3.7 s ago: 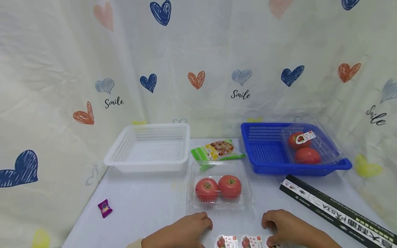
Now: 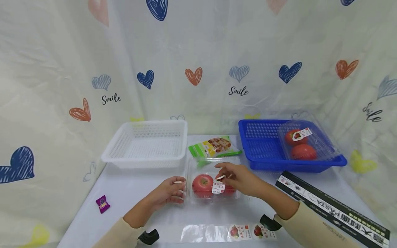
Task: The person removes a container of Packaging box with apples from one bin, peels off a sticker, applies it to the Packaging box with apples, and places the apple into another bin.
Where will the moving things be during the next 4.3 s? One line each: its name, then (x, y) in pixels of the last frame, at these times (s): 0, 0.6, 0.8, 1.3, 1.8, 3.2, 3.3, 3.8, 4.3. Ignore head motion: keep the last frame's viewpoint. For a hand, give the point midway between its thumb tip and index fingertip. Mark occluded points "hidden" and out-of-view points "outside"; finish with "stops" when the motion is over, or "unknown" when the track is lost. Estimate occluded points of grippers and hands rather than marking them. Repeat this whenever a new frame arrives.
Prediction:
fruit label sticker: (219, 185) (217, 174) (216, 174) (215, 175) hidden (214, 172) (214, 173) (216, 173) (217, 176)
left hand: (190, 184) (192, 184) (192, 184) (193, 184) (193, 184) (192, 186) (192, 190) (195, 197) (193, 186)
right hand: (225, 175) (217, 167) (214, 168) (216, 171) (213, 174) (222, 172) (223, 166) (227, 162) (237, 172)

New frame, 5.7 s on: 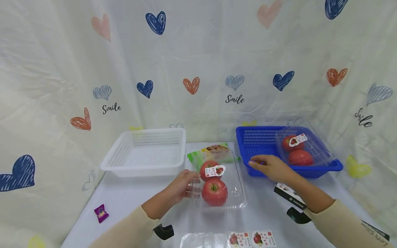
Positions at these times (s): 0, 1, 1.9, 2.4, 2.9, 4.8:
clear plastic box with two apples: (216, 183) (223, 141) (245, 136) (252, 136) (256, 137) (259, 146)
clear plastic box with two apples: (301, 147) (301, 147) (297, 140) (295, 136) (299, 136) (302, 147)
fruit label sticker: (215, 171) (220, 129) (243, 126) (250, 127) (256, 126) (262, 138)
left hand: (201, 176) (210, 134) (232, 129) (239, 130) (245, 130) (244, 141)
right hand: (257, 162) (329, 142) unknown

